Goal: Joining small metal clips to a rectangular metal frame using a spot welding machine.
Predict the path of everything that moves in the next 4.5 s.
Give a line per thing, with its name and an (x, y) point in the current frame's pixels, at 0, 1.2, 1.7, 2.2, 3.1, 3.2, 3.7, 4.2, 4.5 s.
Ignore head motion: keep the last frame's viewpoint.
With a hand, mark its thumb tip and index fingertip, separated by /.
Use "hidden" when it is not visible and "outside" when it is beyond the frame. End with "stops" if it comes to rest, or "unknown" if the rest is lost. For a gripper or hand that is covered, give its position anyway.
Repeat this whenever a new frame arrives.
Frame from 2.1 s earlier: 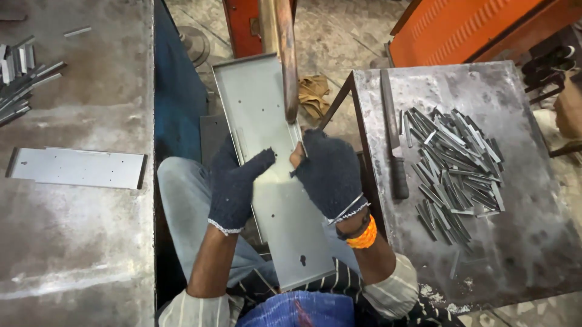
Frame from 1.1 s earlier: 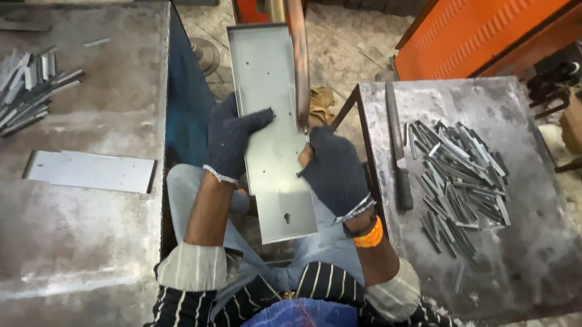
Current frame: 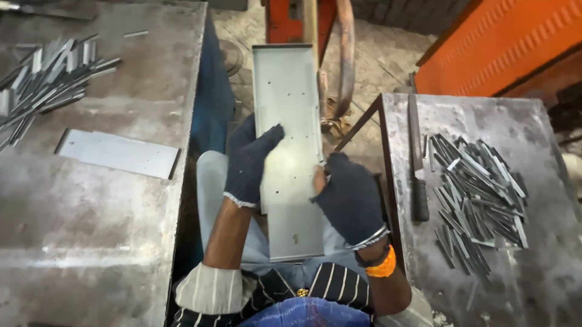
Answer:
rectangular metal frame: (290, 153) outside outside outside hidden hidden hidden hidden hidden
rectangular metal frame: (118, 153) (118, 153) (118, 153) (141, 156) (236, 185) (274, 197) (407, 198) (419, 223) (421, 207)
small flat metal strip: hidden (126, 272) (177, 219) (199, 195) (263, 170) (297, 173) (443, 187) hidden hidden
left hand: (280, 127)/(280, 111) (66, 313)/outside (194, 172)/(173, 161) (183, 169)/(154, 132) (232, 167)/(232, 163) (265, 177)/(265, 165) (380, 178)/(381, 172) (393, 188)/(393, 183) (390, 185)/(389, 178)
right hand: (320, 170)/(329, 169) (131, 276)/(145, 264) (182, 221)/(195, 220) (203, 197)/(216, 202) (268, 173)/(265, 171) (289, 177)/(290, 176) (436, 193)/(437, 190) (458, 214)/(465, 212) (458, 197)/(472, 210)

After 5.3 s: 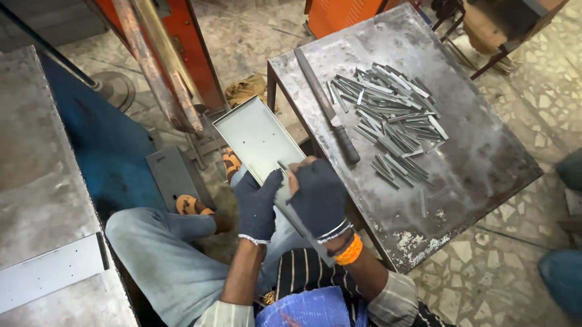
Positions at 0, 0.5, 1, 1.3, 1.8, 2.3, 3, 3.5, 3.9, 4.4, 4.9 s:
rectangular metal frame: (275, 177) (275, 180) (216, 183) (173, 196) (149, 204) (139, 218) (114, 175) (117, 184) (120, 189) (110, 207) outside
small metal clip: (284, 167) (300, 158) (255, 156) (211, 158) (195, 158) (189, 163) (185, 149) (191, 160) (192, 158) (180, 170) hidden
left hand: (277, 173)/(276, 165) (272, 178)/(272, 169) (234, 188)/(223, 172) (194, 192)/(188, 179) (174, 192)/(170, 183) (166, 195)/(165, 182) (139, 148)/(140, 136) (148, 155)/(151, 144) (148, 159)/(154, 147) (136, 176)/(140, 164) (59, 314)/(53, 309)
right hand: (292, 173)/(294, 170) (304, 171)/(316, 168) (260, 180)/(254, 149) (219, 178)/(215, 154) (200, 175)/(209, 176) (195, 180)/(206, 183) (197, 175)/(204, 172) (199, 184)/(205, 179) (204, 191)/(211, 189) (190, 199)/(200, 196) (81, 296)/(90, 287)

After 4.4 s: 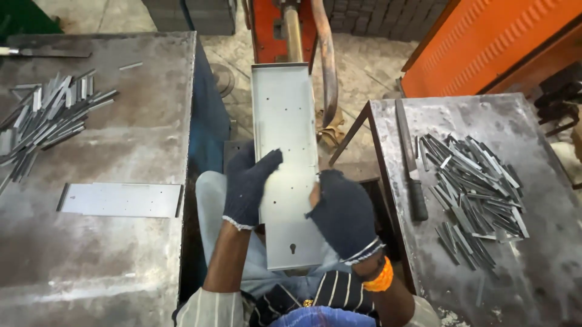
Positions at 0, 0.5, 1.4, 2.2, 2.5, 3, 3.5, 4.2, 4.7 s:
rectangular metal frame: (291, 166) (148, 253) outside outside outside hidden hidden hidden hidden
rectangular metal frame: (121, 200) (121, 200) (121, 200) (132, 208) (168, 239) (170, 216) (341, 212) (365, 218) (370, 208)
small flat metal strip: hidden hidden (145, 270) (195, 225) (198, 223) (247, 191) (385, 183) hidden hidden
left hand: (278, 152)/(279, 143) (163, 240)/(156, 235) (148, 255)/(128, 246) (182, 208)/(136, 185) (186, 231)/(144, 221) (174, 208)/(171, 191) (340, 186)/(340, 180) (358, 190)/(360, 188) (363, 190)/(362, 193)
right hand: (315, 186)/(322, 186) (191, 232)/(197, 227) (157, 274)/(152, 268) (203, 228)/(201, 224) (206, 225)/(206, 223) (249, 201)/(249, 194) (380, 192)/(377, 188) (445, 195)/(456, 192) (442, 188)/(446, 194)

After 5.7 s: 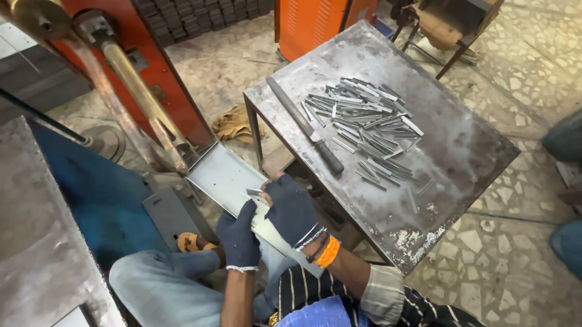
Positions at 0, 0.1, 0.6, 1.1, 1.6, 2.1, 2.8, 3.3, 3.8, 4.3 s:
rectangular metal frame: (254, 207) (255, 207) (244, 212) (244, 218) (249, 215) (204, 229) (125, 262) (113, 264) (115, 270) (96, 240)
small metal clip: (255, 193) (251, 195) (253, 195) (270, 191) (279, 178) (242, 187) (182, 204) (168, 201) (165, 200) (158, 191)
left hand: (249, 205)/(248, 199) (249, 205)/(247, 199) (245, 204)/(243, 198) (247, 208)/(244, 199) (262, 211)/(251, 193) (219, 217)/(215, 206) (164, 237)/(161, 227) (150, 231)/(146, 220) (152, 234)/(151, 222) (120, 200)/(122, 190)
right hand: (261, 199)/(264, 191) (260, 200)/(262, 195) (263, 204)/(263, 197) (268, 194)/(276, 179) (284, 195)/(278, 176) (246, 203)/(256, 206) (194, 221)/(182, 199) (175, 219)/(178, 207) (174, 216)/(183, 212) (175, 214)/(180, 205)

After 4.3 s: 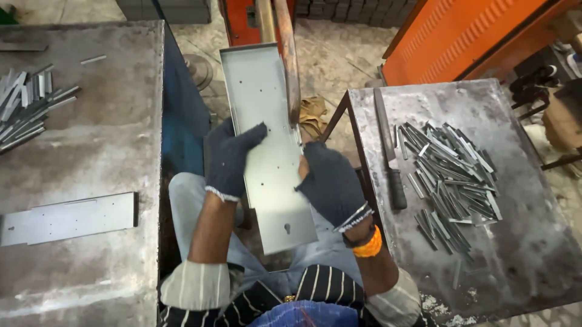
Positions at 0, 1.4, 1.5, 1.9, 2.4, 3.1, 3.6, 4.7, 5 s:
rectangular metal frame: (268, 150) (272, 160) (265, 166) (141, 260) outside outside outside outside hidden
rectangular metal frame: (68, 219) (68, 219) (68, 219) (68, 219) (68, 219) (80, 212) (107, 223) (196, 204) (234, 209)
small flat metal strip: hidden hidden hidden hidden hidden (145, 236) (170, 220) (210, 182) (254, 177)
small metal clip: (298, 136) (303, 149) (298, 153) hidden hidden hidden hidden hidden hidden
left hand: (262, 128)/(262, 120) (270, 152)/(266, 135) (263, 157)/(258, 140) (150, 244)/(144, 235) outside (155, 215)/(141, 209) (147, 214)/(91, 200) (188, 204)/(177, 190) (221, 196)/(223, 187)
right hand: (303, 162)/(307, 157) (306, 179)/(317, 182) (300, 181)/(307, 168) (179, 231)/(176, 217) outside (150, 239)/(159, 239) (173, 224)/(182, 224) (211, 187)/(215, 186) (258, 186)/(256, 187)

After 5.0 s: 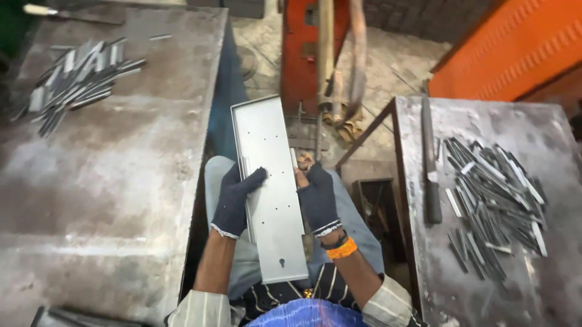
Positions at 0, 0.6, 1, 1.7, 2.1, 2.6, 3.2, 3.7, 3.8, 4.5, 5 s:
rectangular metal frame: (269, 189) (329, 196) (337, 201) (340, 194) (326, 195) (324, 196) (317, 189) (321, 172) (324, 169) stops
small metal clip: hidden hidden hidden (350, 177) (335, 183) (339, 179) (343, 175) (349, 153) (351, 146) (354, 133) (354, 137)
left hand: (262, 172)/(264, 165) (319, 171)/(321, 167) (328, 175)/(326, 170) (334, 182)/(337, 179) (322, 185)/(324, 181) (324, 188)/(323, 182) (315, 187)/(312, 182) (320, 172)/(313, 159) (319, 161)/(316, 151) (324, 146)/(321, 135) (324, 151)/(322, 135)
right hand: (297, 169)/(295, 171) (451, 200)/(463, 202) (442, 201)/(452, 200) (352, 194)/(363, 190) (343, 187)/(353, 186) (344, 189)/(347, 188) (343, 186)/(352, 174) (348, 172)/(353, 155) (349, 165)/(356, 165) (350, 152)/(358, 151) (350, 153)/(359, 160)

